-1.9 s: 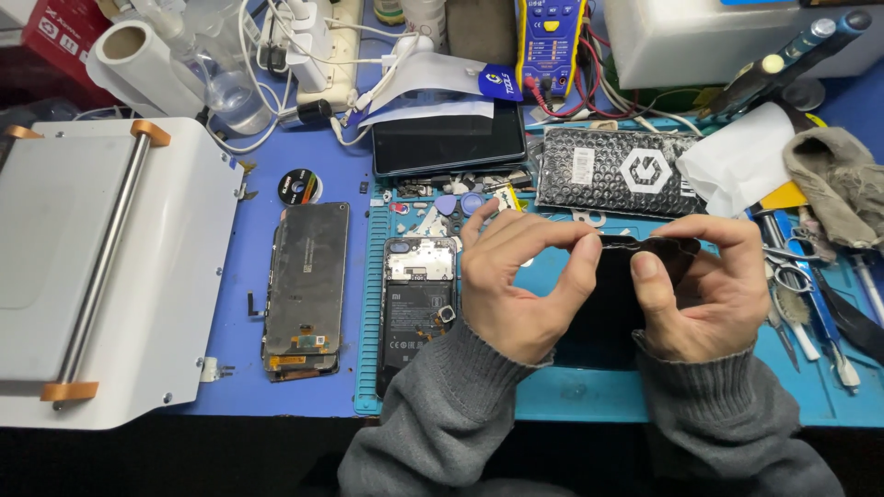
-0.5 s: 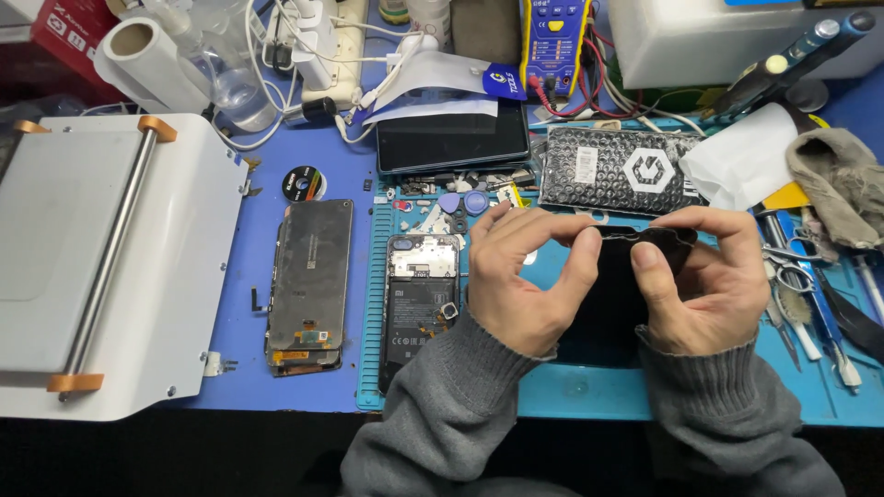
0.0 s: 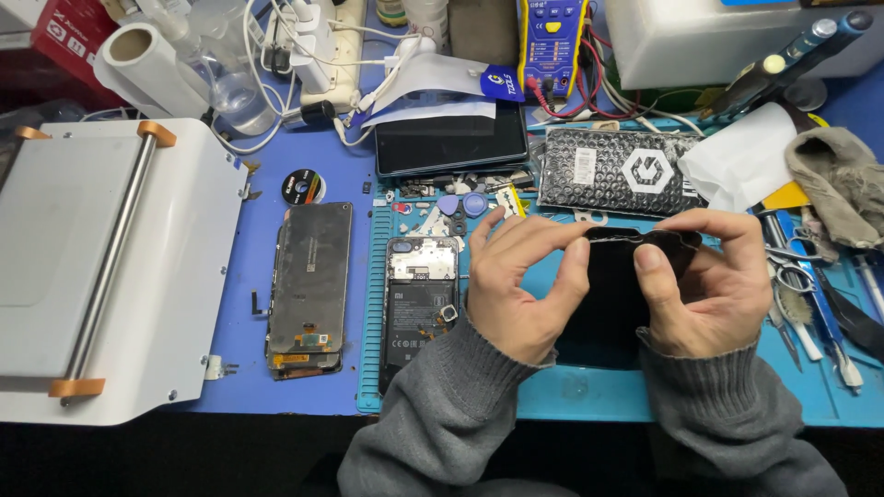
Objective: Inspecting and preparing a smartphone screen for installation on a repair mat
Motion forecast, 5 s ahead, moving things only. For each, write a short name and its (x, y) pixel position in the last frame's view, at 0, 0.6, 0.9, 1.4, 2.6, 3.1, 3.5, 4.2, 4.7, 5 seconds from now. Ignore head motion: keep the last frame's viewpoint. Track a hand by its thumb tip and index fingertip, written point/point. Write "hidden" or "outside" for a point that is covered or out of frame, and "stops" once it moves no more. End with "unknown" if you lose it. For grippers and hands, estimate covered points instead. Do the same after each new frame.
left hand: (584, 247)/(595, 236) (584, 250)/(612, 243) (606, 248)/(603, 249) (607, 250)/(603, 251) (604, 258)/(605, 243) (608, 255)/(608, 248) (611, 253)/(612, 243) (602, 252)/(611, 248) (601, 249)/(601, 245) (598, 257)/(595, 254)

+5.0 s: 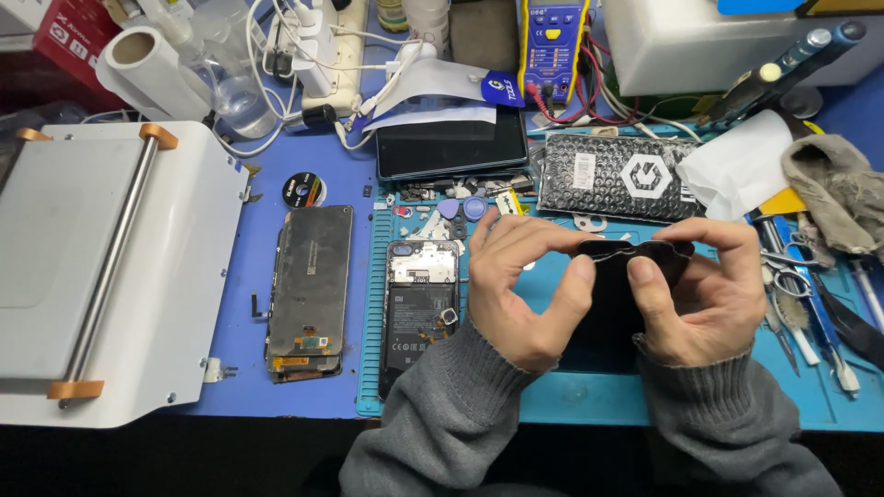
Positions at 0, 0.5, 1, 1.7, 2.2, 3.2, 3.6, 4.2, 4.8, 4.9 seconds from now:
left hand: (596, 262)/(594, 259) (601, 253)/(591, 258) (591, 251)/(587, 259) (565, 258)/(580, 266) (578, 243)/(584, 254) (599, 244)/(598, 253) (603, 245)/(599, 254) (586, 244)/(600, 248) (600, 259)/(599, 256) (597, 261)/(596, 260)
right hand: (641, 259)/(660, 240) (644, 259)/(666, 237) (646, 253)/(661, 240) (654, 254)/(655, 252) (654, 255)/(671, 238) (652, 260)/(674, 240) (651, 260)/(679, 240) (646, 261)/(671, 241) (680, 277)/(662, 234) (692, 292)/(655, 236)

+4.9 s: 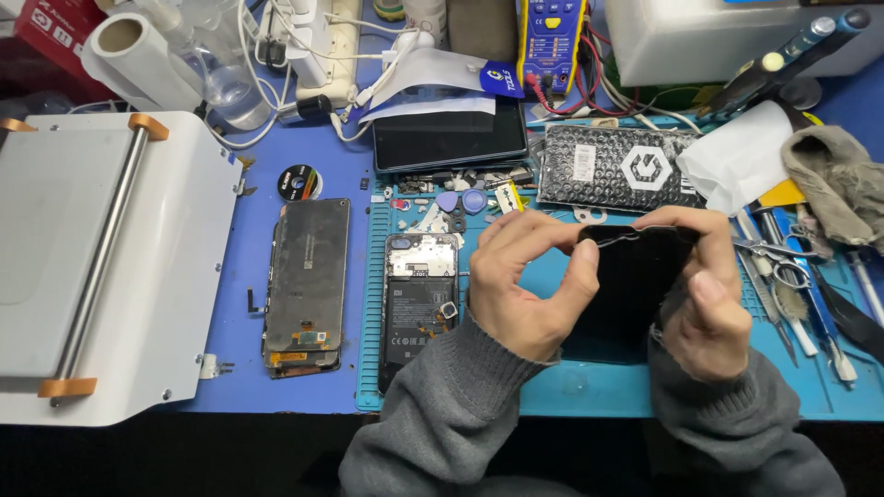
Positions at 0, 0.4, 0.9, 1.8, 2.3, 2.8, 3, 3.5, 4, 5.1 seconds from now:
black smartphone screen panel: (623, 293) (614, 298) (611, 298) (601, 312) (605, 309) (611, 314) (613, 311) (613, 305) (613, 314) (616, 315)
left hand: (596, 249)/(594, 249) (590, 256)/(594, 255) (587, 262)/(595, 251) (572, 268)/(583, 250) (580, 265)/(591, 255) (583, 273)/(594, 258) (579, 269)/(597, 247) (588, 251)/(596, 235) (591, 264)/(596, 246) (587, 263)/(598, 244)
right hand: (691, 280)/(654, 225) (615, 229)/(630, 233) (622, 238)/(635, 233) (617, 258)/(625, 233) (620, 242)/(618, 244) (622, 251)/(635, 223) (623, 246)/(641, 225) (634, 251)/(627, 235) (628, 244)/(627, 248) (642, 259)/(625, 250)

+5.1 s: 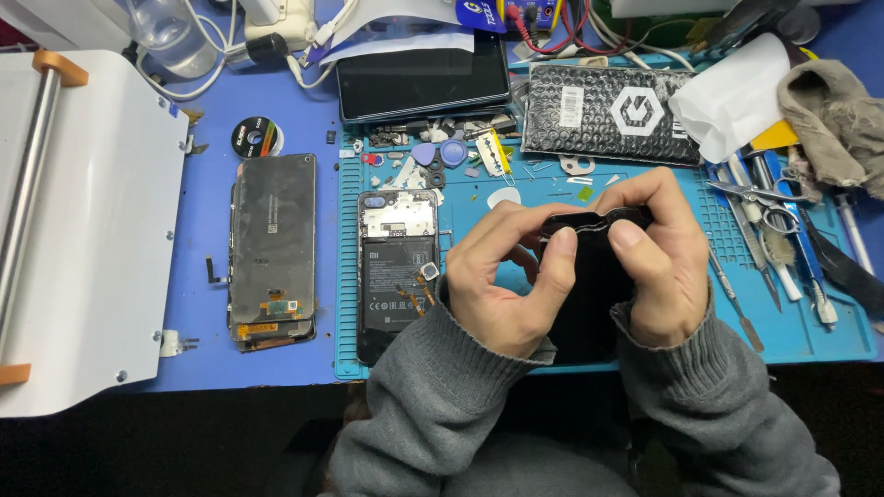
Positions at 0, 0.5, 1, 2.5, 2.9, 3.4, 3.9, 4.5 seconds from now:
right hand: (621, 229)/(603, 218) (604, 217)/(605, 216) (633, 217)/(611, 217) (604, 224)/(609, 215) (612, 226)/(605, 213) (646, 240)/(612, 220) (681, 233)/(622, 194) (632, 230)/(608, 234)

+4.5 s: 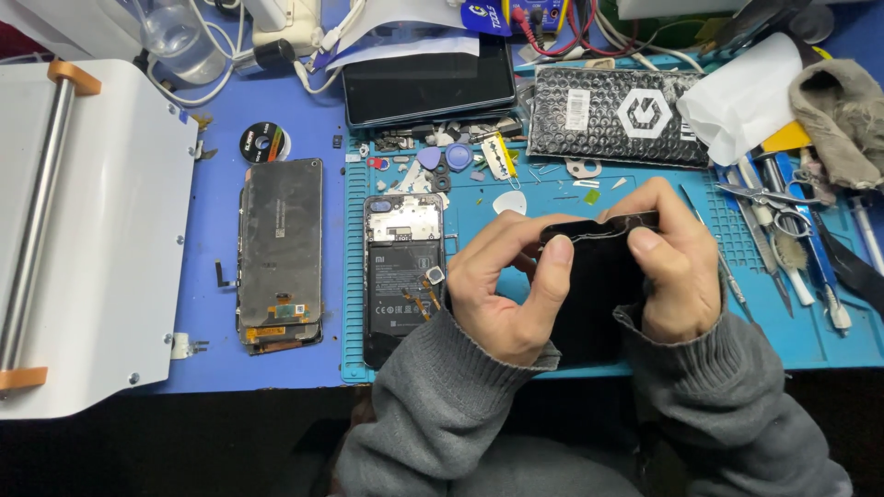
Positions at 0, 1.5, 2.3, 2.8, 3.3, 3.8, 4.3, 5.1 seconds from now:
right hand: (636, 233)/(613, 237) (627, 223)/(621, 248) (625, 222)/(623, 240) (639, 223)/(627, 237) (619, 226)/(618, 251) (639, 223)/(621, 247) (661, 236)/(621, 252) (664, 229)/(633, 256)

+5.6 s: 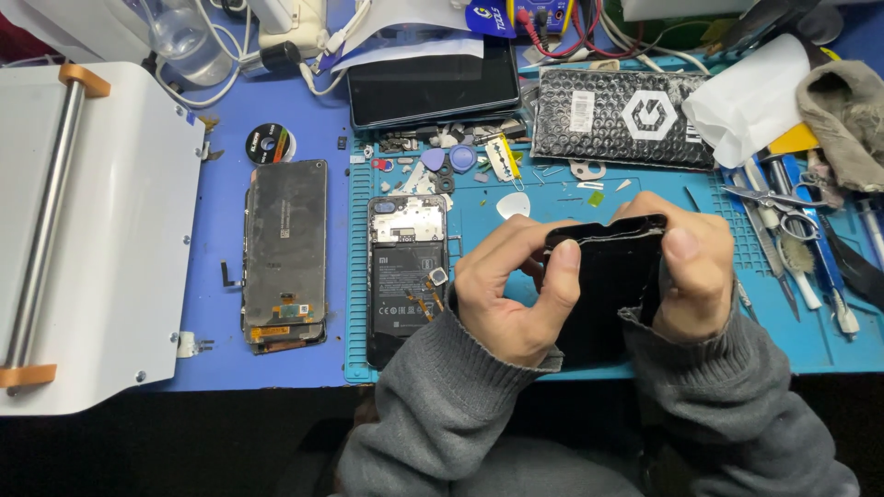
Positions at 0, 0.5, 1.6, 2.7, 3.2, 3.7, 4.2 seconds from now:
right hand: (671, 231)/(620, 259) (633, 218)/(623, 249) (656, 216)/(621, 255) (670, 224)/(623, 251) (683, 259)/(612, 260) (683, 248)/(608, 257) (680, 256)/(611, 252)

